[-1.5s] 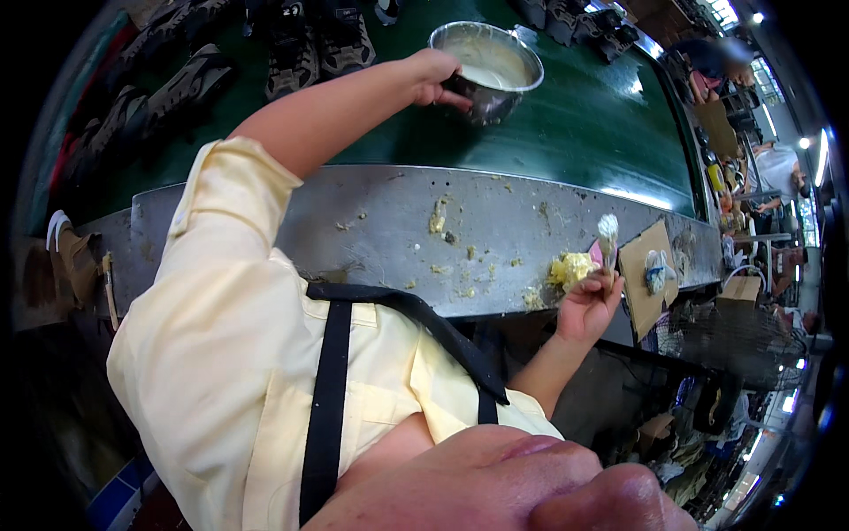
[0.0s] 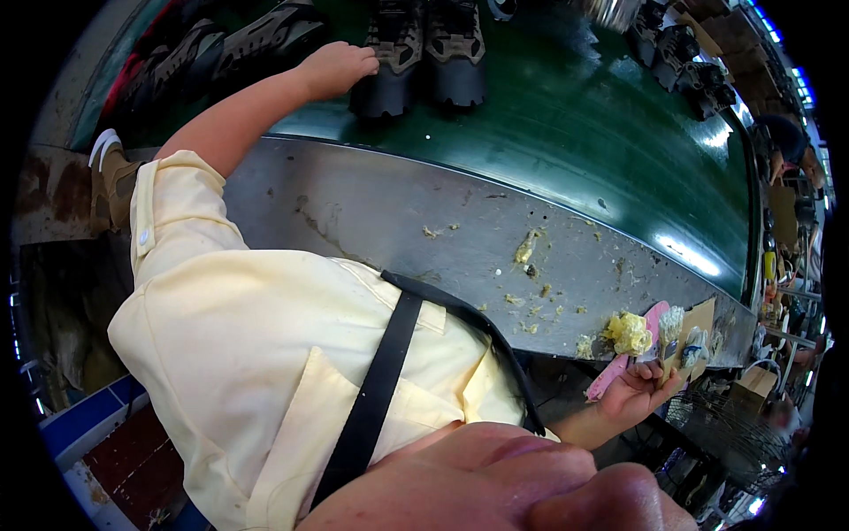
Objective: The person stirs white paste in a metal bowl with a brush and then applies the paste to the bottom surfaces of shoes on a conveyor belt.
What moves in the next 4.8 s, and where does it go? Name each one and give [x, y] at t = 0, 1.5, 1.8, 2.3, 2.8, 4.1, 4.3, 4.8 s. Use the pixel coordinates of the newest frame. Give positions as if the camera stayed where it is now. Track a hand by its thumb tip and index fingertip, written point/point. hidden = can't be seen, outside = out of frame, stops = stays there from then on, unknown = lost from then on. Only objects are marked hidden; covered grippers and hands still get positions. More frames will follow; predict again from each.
wooden-handled paste brush: [667, 348] [660, 341] [665, 341] [674, 362] [702, 380] [600, 417] [663, 346] [646, 359]
black and gray shoe with white underside: [390, 56] [390, 52] [397, 70] [432, 15] [489, 299] [519, 338] [518, 349] [524, 352]
left hand: [364, 75]/[363, 74] [379, 82]/[416, 85] [362, 74]/[423, 74] [377, 31]/outside [459, 181]/[497, 166] [490, 314]/[558, 240] [482, 316]/[551, 239] [494, 301]/[551, 237]
right hand: [677, 382]/[674, 369] [671, 384]/[668, 368] [676, 386]/[672, 371] [678, 397]/[675, 385] [721, 436]/[715, 421] [653, 447]/[633, 415] [711, 383]/[687, 358] [678, 396]/[664, 377]

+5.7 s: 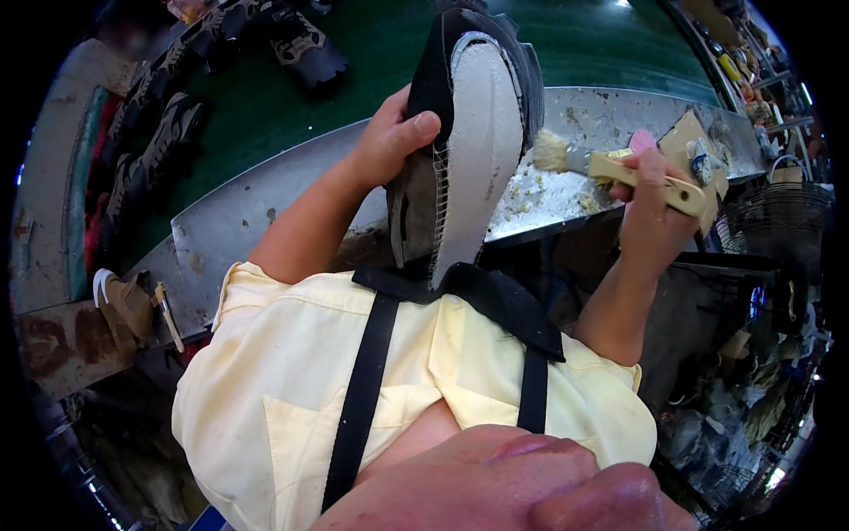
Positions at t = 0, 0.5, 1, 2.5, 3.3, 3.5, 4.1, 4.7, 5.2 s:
wooden-handled paste brush: [614, 169] [537, 44] [529, 62] [602, 227] [603, 193] [605, 180] [627, 189] [609, 172] [610, 175]
black and gray shoe with white underside: [468, 149] [462, 155] [452, 168] [436, 183] [411, 178] [414, 170] [198, 154] [180, 128] [169, 149]
black and gray shoe with white underside: [302, 48] [302, 48] [302, 48] [302, 48] [302, 48] [302, 48] [302, 48] [302, 48] [288, 66]
left hand: [437, 123]/[463, 94] [397, 156]/[459, 84] [363, 159]/[460, 83] [327, 145]/[424, 86] [308, 147]/[408, 77] [310, 158]/[405, 80] [187, 110]/[208, 97] [202, 110]/[218, 118] [281, 66]/[304, 51]
right hand: [654, 145]/[634, 150] [579, 48]/[559, 29] [570, 76]/[554, 59] [652, 223]/[632, 215] [660, 273]/[638, 213] [655, 256]/[637, 199] [669, 216]/[651, 199] [647, 189]/[632, 180] [643, 186]/[630, 177]

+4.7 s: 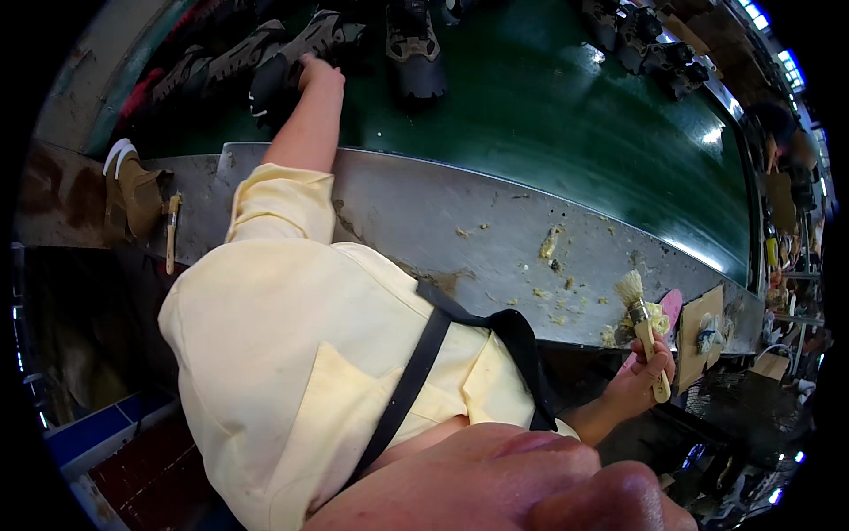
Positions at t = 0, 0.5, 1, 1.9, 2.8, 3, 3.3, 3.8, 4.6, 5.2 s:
wooden-handled paste brush: [643, 332] [643, 334] [645, 330] [682, 333] [647, 358] [687, 335] [722, 280] [716, 323] [683, 312] [626, 346]
black and gray shoe with white underside: [296, 64] [307, 127] stops
black and gray shoe with white underside: [415, 50] [440, 68] [466, 68] [587, 361] [576, 302] [586, 303] [597, 309] [603, 320] [622, 365] [638, 381]
left hand: [314, 50]/[322, 66] [412, 57]/[441, 56] [403, 74]/[458, 56] [524, 179]/[542, 189] [549, 292]/[582, 218] [560, 313]/[589, 240] [571, 312]/[593, 246] [569, 298]/[597, 250] [565, 237]/[602, 260] [533, 173]/[576, 202]
right hand: [664, 359]/[656, 346] [662, 356]/[656, 343] [665, 356]/[657, 342] [719, 372]/[702, 353] [685, 369]/[668, 357] [717, 349]/[703, 333] [755, 298]/[736, 276] [744, 352]/[731, 329] [696, 311]/[701, 306] [616, 357]/[635, 351]

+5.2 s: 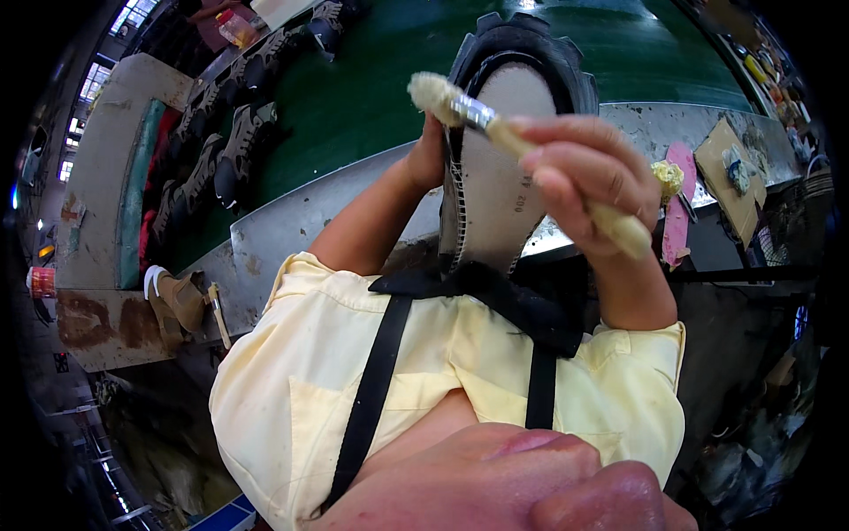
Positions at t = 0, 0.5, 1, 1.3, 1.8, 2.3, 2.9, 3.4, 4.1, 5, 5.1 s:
metal bowl of white paste: hidden hidden hidden hidden hidden hidden [450, 34] [450, 34] [458, 46] [462, 46] [464, 48]
wooden-handled paste brush: [524, 149] [668, 112] [625, 217] [655, 197] [562, 216] [651, 75] [661, 101] [618, 126] [532, 82] stops
black and gray shoe with white underside: [511, 146] [525, 149] [515, 156] [513, 156] [513, 154] [519, 149] [508, 154] [427, 140] [379, 134] stops
left hand: [431, 105]/[500, 108] [436, 108]/[525, 119] [442, 135]/[509, 125] [446, 144]/[510, 126] [450, 143]/[509, 128] [488, 174]/[516, 130] [490, 175]/[507, 131] [385, 173]/[415, 127] [338, 164]/[368, 126] [334, 155]/[367, 126] [333, 157]/[368, 127]
right hand: [528, 167]/[538, 147] [684, 81]/[678, 86] [644, 203]/[637, 203] [689, 215]/[678, 200] [576, 245]/[586, 223] [709, 97]/[675, 75] [689, 68]/[672, 85] [606, 75]/[595, 78] [508, 53]/[515, 62] stops

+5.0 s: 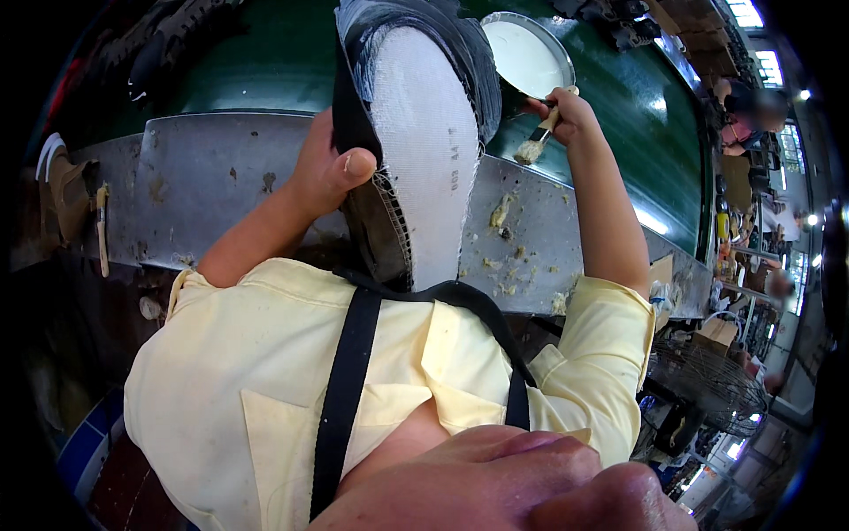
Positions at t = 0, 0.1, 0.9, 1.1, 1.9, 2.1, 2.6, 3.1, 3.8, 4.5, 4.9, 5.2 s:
metal bowl of white paste: [527, 64] [528, 67] [588, 180] [589, 207] [585, 222] [585, 222] [588, 221] [588, 227] [590, 241] [590, 248] stops
wooden-handled paste brush: [547, 126] [551, 131] [601, 272] [589, 298] [584, 352] [585, 344] [583, 319] [578, 318] [579, 326] [615, 361] [649, 299] [629, 266]
black and gray shoe with white underside: [414, 143] [412, 145] [411, 174] [407, 173] [433, 194] [447, 204] [457, 210] [453, 209] [451, 209] [455, 209] [462, 208] [449, 198]
left hand: [360, 164]/[395, 106] [357, 167]/[395, 108] [341, 144]/[379, 98] [336, 134]/[375, 93] [381, 158]/[417, 113] [408, 185]/[434, 127] [420, 200]/[445, 135] [419, 205]/[442, 135] [417, 200]/[441, 137] [422, 216]/[442, 140] [431, 228]/[451, 143] [408, 209]/[435, 131]
right hand: [547, 98]/[540, 97] [551, 102]/[545, 100] [613, 235]/[606, 225] [608, 263]/[601, 252] [615, 313]/[599, 300] [619, 304]/[599, 294] [611, 275]/[600, 276] [608, 278]/[602, 278] [609, 290]/[600, 288] [657, 339]/[634, 332] [673, 308]/[665, 294] [636, 267]/[636, 261]

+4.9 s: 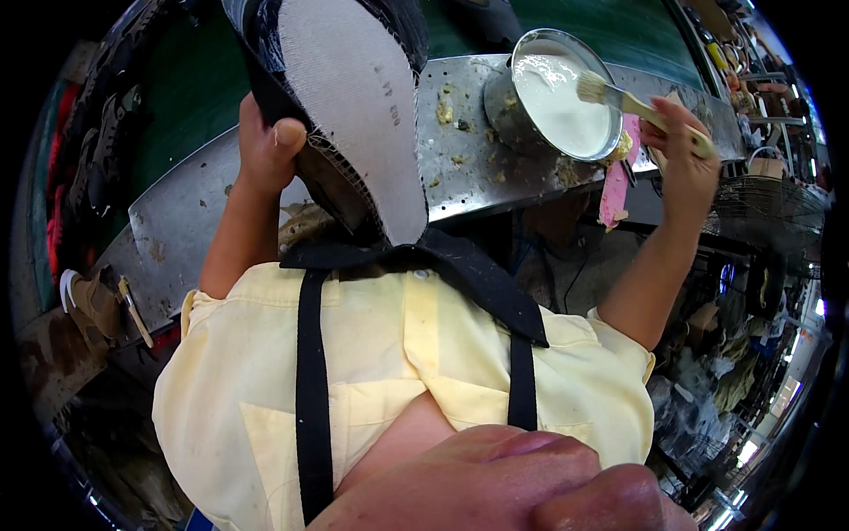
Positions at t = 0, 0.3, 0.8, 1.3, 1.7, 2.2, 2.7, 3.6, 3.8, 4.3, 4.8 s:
wooden-handled paste brush: [642, 112] [602, 89] [585, 96] [620, 97] [612, 110] [582, 106] [610, 96] [639, 122] [637, 125] [670, 142] [652, 170]
black and gray shoe with white underside: [338, 106] [329, 107] [324, 105] [323, 105] stops
left hand: [284, 131]/[314, 68] [266, 131]/[301, 70] [266, 133]/[277, 63] unknown
right hand: [675, 107]/[659, 99] [608, 85]/[608, 82] [612, 79]/[598, 85] [668, 99]/[645, 97] [628, 98]/[625, 101] [612, 92]/[594, 96] [660, 108]/[637, 102] [681, 132]/[665, 128] [679, 133]/[662, 129] [713, 168]/[697, 158] [658, 182]/[661, 178]

